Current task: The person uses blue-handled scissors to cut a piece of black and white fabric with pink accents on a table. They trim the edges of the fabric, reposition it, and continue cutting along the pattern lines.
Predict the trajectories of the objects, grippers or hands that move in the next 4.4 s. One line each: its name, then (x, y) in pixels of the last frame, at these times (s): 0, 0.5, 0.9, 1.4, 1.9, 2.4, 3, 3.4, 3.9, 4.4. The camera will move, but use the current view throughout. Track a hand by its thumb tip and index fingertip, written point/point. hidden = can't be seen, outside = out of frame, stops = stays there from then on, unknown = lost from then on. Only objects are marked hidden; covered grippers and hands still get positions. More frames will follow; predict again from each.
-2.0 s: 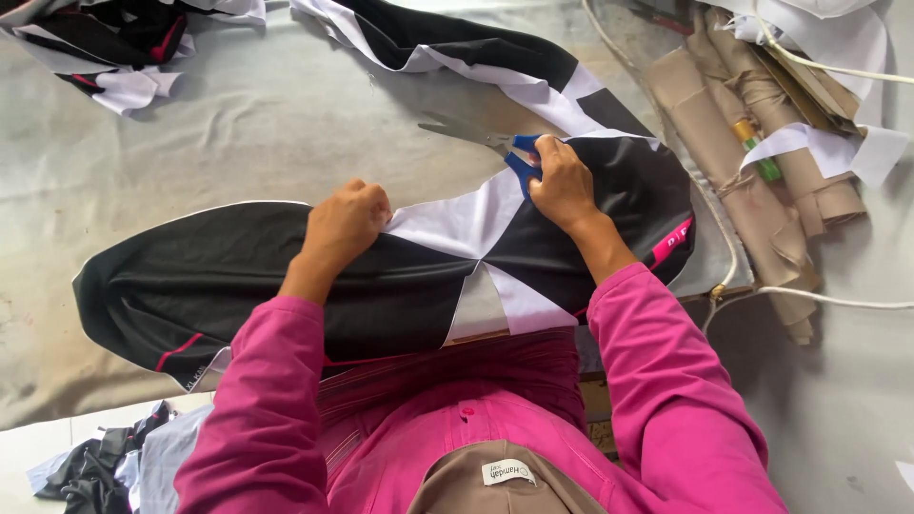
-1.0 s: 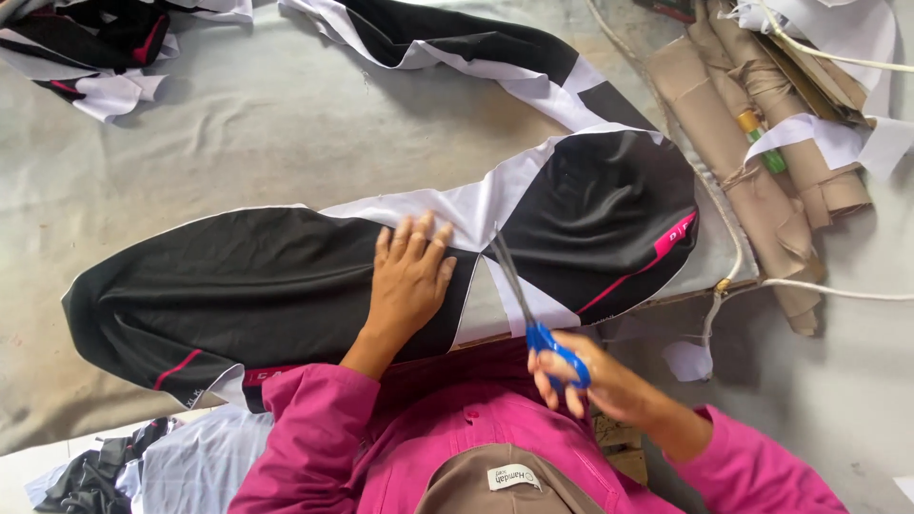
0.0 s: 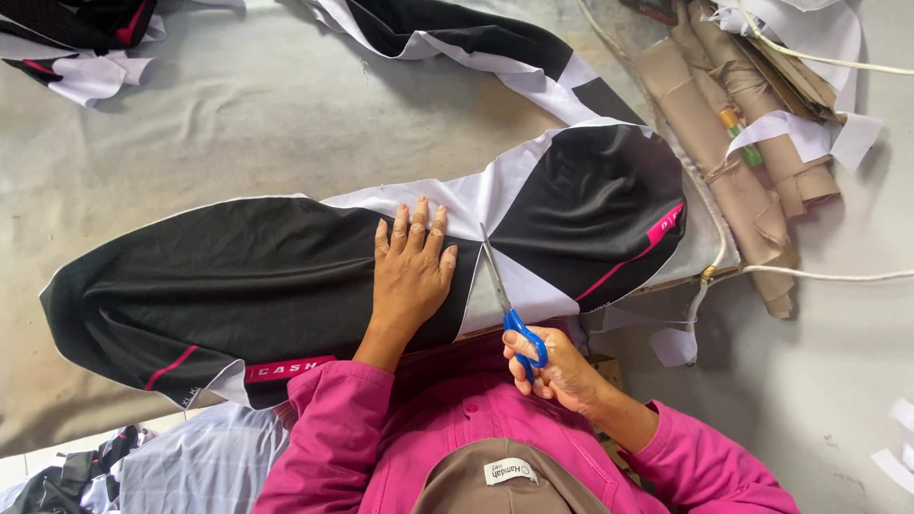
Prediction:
blue-handled scissors: (507, 310) (507, 309) (501, 285) (484, 242) (497, 224) (568, 203) (469, 164) (538, 199) (494, 189) (542, 304)
black fabric panel with pink stripe: (257, 288) (257, 288) (257, 288) (257, 288) (257, 288) (272, 283) (287, 251) (296, 246) (283, 248) (262, 219)
long black and white fabric strip: (600, 193) (600, 193) (600, 193) (600, 193) (600, 193) (623, 183) (610, 188) (624, 185) stops
left hand: (453, 248)/(444, 209) (453, 248)/(444, 209) (455, 248)/(444, 209) (453, 249)/(443, 209) (453, 250)/(442, 210) (148, 244)/(138, 219) (61, 156)/(62, 155) (256, 187)/(250, 164) (365, 186)/(360, 153) (462, 347)/(470, 298)
right hand: (505, 330)/(506, 352) (502, 333)/(508, 352) (498, 301)/(499, 328) (485, 260)/(481, 293) (494, 241)/(496, 266) (548, 239)/(559, 239) (486, 209)/(494, 193) (564, 233)/(574, 215) (494, 220)/(515, 216) (545, 340)/(552, 349)

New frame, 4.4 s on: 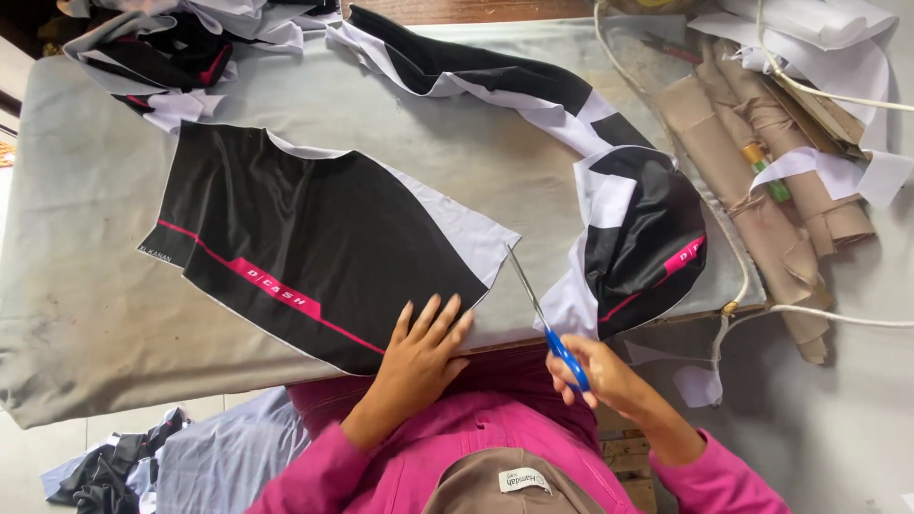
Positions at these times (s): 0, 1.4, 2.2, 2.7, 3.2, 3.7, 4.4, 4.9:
blue-handled scissors: (546, 326) (512, 363) (518, 371) (505, 356) (499, 350) (492, 339) (483, 324) (471, 312)
left hand: (466, 361)/(474, 314) (428, 293)/(416, 259) (427, 290)/(414, 256) (386, 219)/(363, 186) (440, 257)/(418, 220) (435, 255)/(419, 220) (430, 262)/(412, 228) (429, 263)/(409, 228)
right hand: (545, 360)/(553, 372) (526, 399)/(527, 410) (524, 408)/(538, 416) (513, 393)/(524, 401) (502, 386)/(517, 393) (489, 373)/(507, 381) (482, 353)/(493, 370) (470, 335)/(480, 355)

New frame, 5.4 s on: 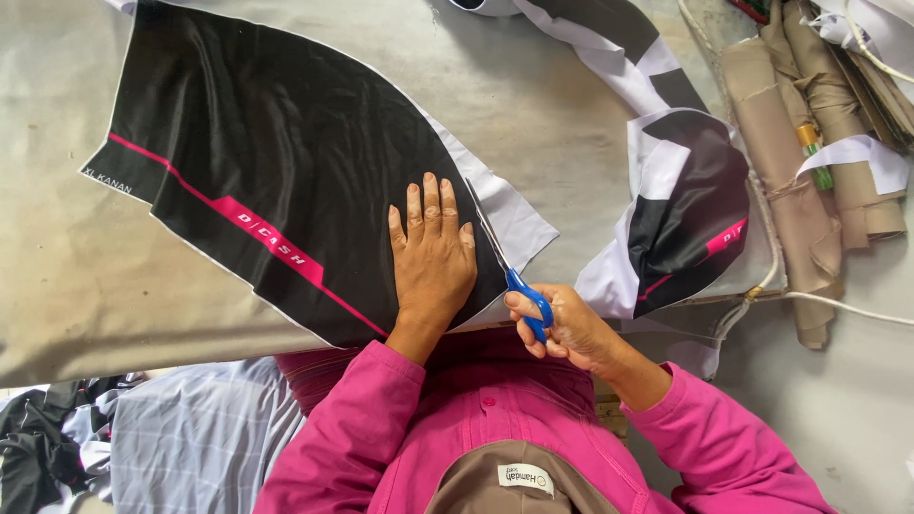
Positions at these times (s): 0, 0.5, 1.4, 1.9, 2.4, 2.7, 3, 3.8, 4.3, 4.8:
blue-handled scissors: (507, 268) (501, 253) (499, 241) (498, 236) (495, 226) (492, 215) (487, 207) (486, 196) (483, 188) (480, 178)
right hand: (508, 292)/(514, 314) (501, 275)/(506, 298) (500, 263)/(508, 285) (498, 258)/(506, 279) (495, 250)/(509, 270) (489, 242)/(505, 261) (485, 231)/(500, 251) (481, 220)/(502, 237) (476, 214)/(501, 227) (470, 210)/(498, 220)

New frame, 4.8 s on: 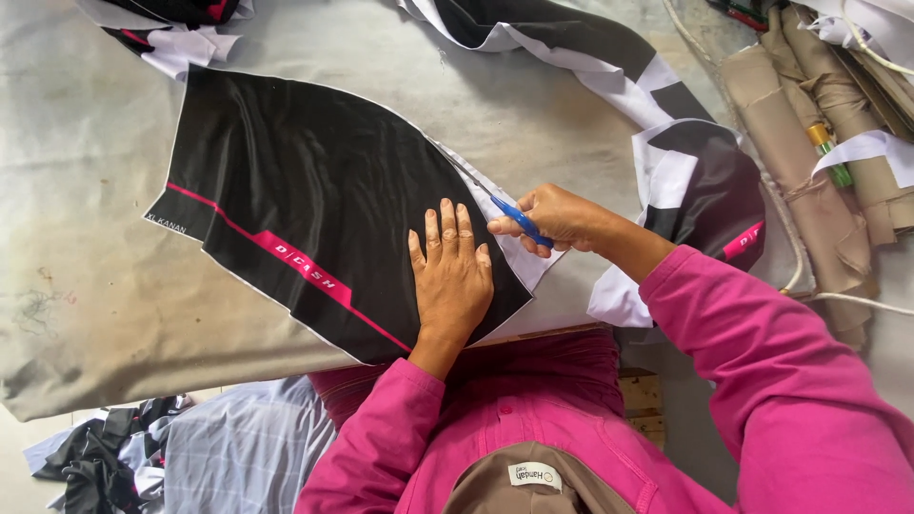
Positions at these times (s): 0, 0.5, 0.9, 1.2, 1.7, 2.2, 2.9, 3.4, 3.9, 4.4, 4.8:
blue-handled scissors: (491, 197) (481, 194) (482, 181) (504, 198) (614, 281) (656, 292) (757, 323) (721, 246) (710, 193) stops
black fabric panel with pink stripe: (321, 208) (321, 208) (321, 208) (329, 212) (207, 259) hidden hidden hidden hidden hidden hidden
long black and white fabric strip: (700, 197) (700, 197) (700, 197) (700, 197) (700, 197) (700, 197) (698, 203) (373, 141) (350, 140) stops
white fabric scrap: (514, 240) (514, 240) (514, 240) (511, 242) (516, 386) hidden hidden hidden hidden hidden hidden
left hand: (482, 247)/(464, 206) (481, 248)/(463, 207) (481, 249)/(463, 208) (409, 258)/(369, 217) (148, 355)/(115, 342) outside (584, 238)/(583, 235) (119, 336)/(115, 324) (255, 301)/(267, 284) (230, 312)/(228, 297) (225, 318)/(224, 303)
right hand: (484, 228)/(511, 235) (473, 222)/(503, 229) (470, 207)/(496, 220) (522, 240)/(538, 238) (637, 336)/(622, 339) (656, 331)/(651, 336) (734, 353)/(722, 352) (702, 281)/(700, 291) (666, 231)/(700, 212) (671, 226)/(690, 216) (668, 229)/(685, 220)

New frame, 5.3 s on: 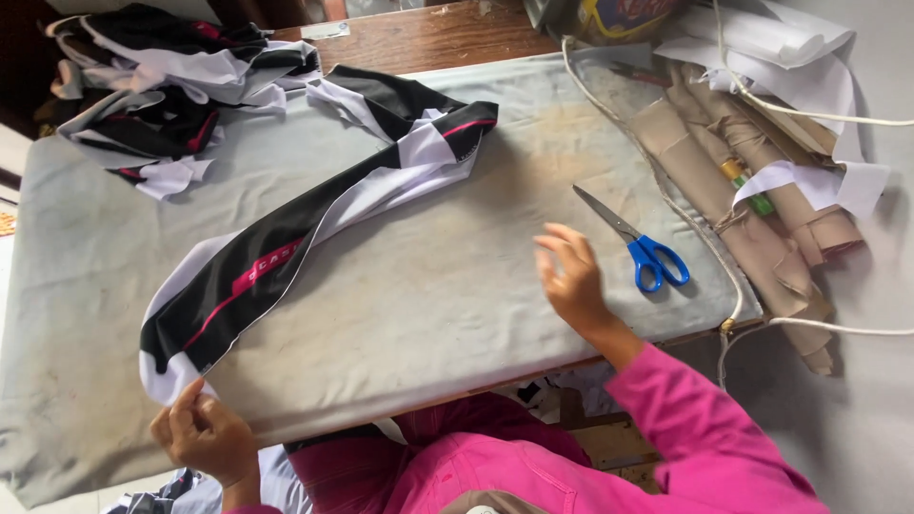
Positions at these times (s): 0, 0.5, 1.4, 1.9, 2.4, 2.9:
blue-handled scissors: (631, 237) (631, 237) (631, 237) (662, 242) (684, 248) (684, 248)
long black and white fabric strip: (303, 228) (336, 206) (496, 184) (507, 189) (505, 195) (495, 200)
left hand: (199, 410)/(196, 383) (201, 378)/(197, 367) (352, 335)/(337, 305) (381, 333)/(380, 316) (368, 339)/(365, 313) (354, 337)/(349, 315)
right hand: (545, 252)/(538, 241) (450, 146)/(445, 140) (685, 122)/(689, 108) (675, 264)/(673, 250) (617, 217)/(607, 201) (613, 204)/(606, 197)

